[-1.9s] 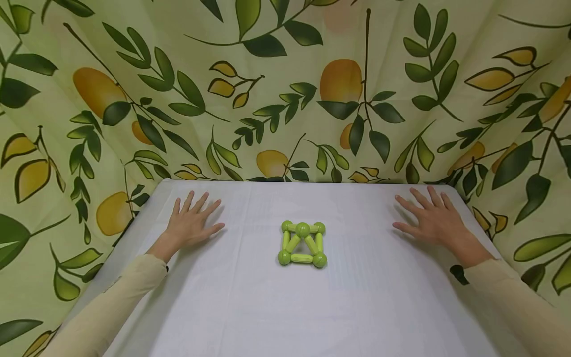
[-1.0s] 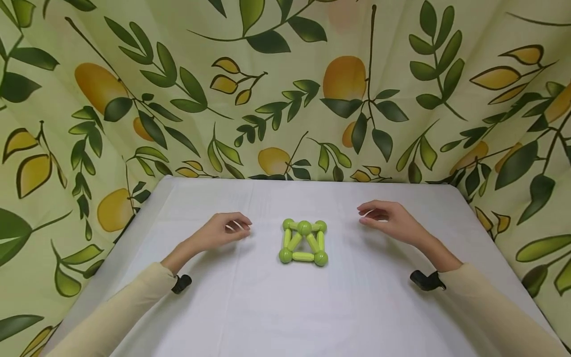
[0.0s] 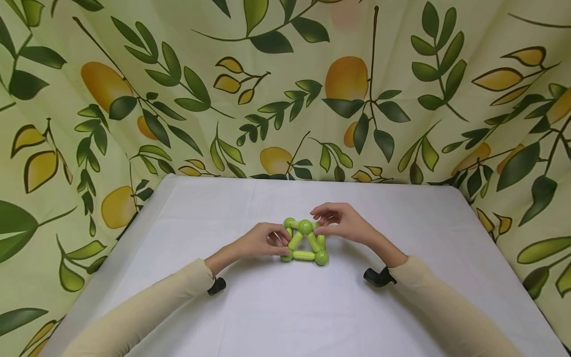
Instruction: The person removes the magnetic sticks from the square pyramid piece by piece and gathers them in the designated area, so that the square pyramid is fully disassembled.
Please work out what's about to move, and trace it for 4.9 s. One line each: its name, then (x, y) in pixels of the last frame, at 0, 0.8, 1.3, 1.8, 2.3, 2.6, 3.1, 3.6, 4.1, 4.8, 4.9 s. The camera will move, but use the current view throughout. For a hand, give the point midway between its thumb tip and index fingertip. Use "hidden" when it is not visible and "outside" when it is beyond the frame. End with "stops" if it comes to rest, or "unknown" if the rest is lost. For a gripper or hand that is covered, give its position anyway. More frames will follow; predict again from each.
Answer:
right hand: (317, 225) (306, 231) (306, 231) (305, 230) (304, 229) stops

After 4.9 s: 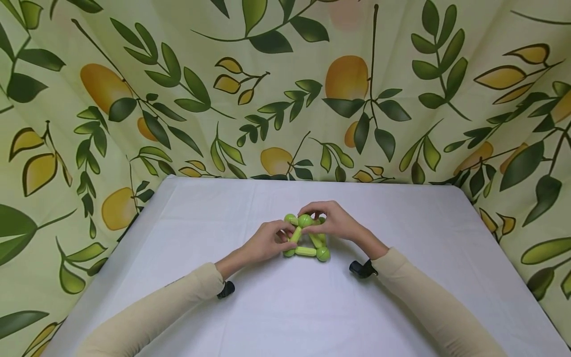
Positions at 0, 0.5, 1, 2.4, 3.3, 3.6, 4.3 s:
green magnetic ball: (304, 221) (305, 222) (310, 210) (320, 201) (358, 201) (362, 194) (356, 194)
right hand: (303, 226) (304, 228) (310, 214) (321, 205) (360, 204) (364, 197) (360, 196)

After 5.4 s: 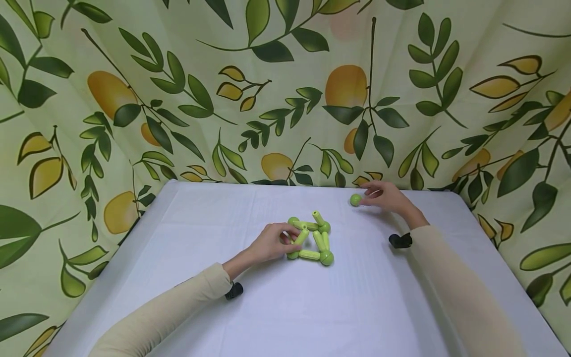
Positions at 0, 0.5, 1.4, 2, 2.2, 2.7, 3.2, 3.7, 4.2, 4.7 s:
light green magnetic stick: (319, 218) (319, 218) (320, 213) (320, 213) (321, 213) (320, 212) (320, 214) (320, 214) (323, 205) (336, 207)
right hand: (365, 196) (361, 199) (325, 213) (324, 220) (324, 220) (323, 220) (323, 219) (323, 219) (327, 214) (340, 215)

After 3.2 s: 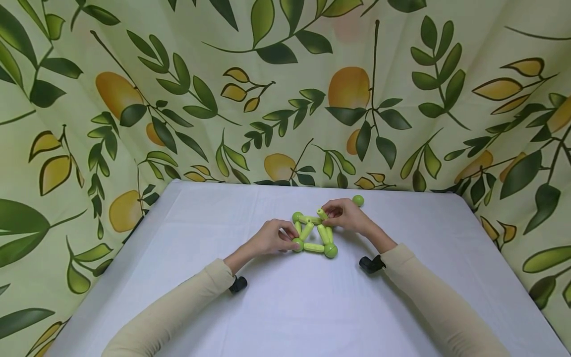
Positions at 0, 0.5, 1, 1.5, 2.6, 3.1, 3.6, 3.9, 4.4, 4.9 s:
light green magnetic stick: (322, 214) (322, 214) (326, 205) (338, 207) (373, 215) (387, 213) (391, 212) (399, 212) (405, 217) (405, 217)
right hand: (325, 220) (325, 220) (329, 214) (342, 215) (379, 221) (396, 220) (401, 218) (409, 218) (416, 221) (416, 222)

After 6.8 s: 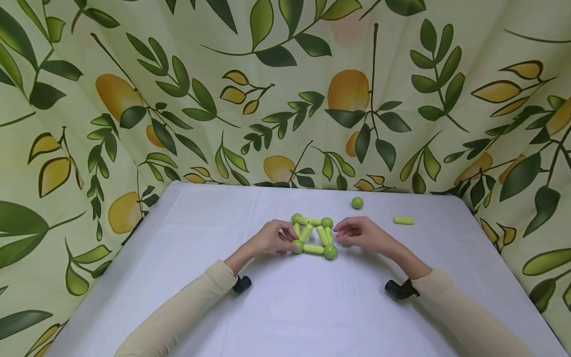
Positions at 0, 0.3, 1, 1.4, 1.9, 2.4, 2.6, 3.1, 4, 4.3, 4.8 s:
light green magnetic stick: (323, 236) (323, 236) (323, 235) (322, 235) (322, 235) (324, 234) (328, 231) (345, 230) (380, 234) (394, 235) (409, 234)
right hand: (340, 239) (334, 242) (329, 246) (328, 246) (327, 246) (328, 243) (333, 240) (349, 238) (385, 241) (402, 242) (417, 239)

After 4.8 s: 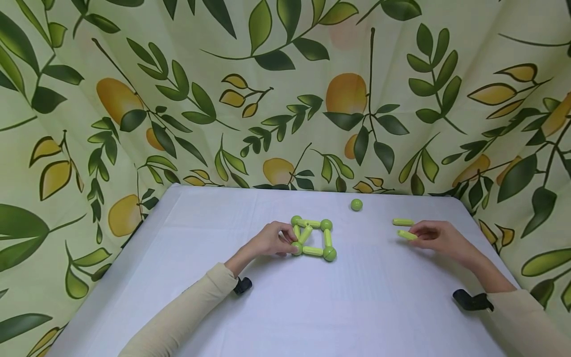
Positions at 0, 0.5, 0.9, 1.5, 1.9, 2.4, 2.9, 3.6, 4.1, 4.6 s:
right hand: (416, 241) (422, 239) (418, 237) (416, 236) (419, 234) (413, 225) (386, 225) (353, 230) (330, 230) (320, 223)

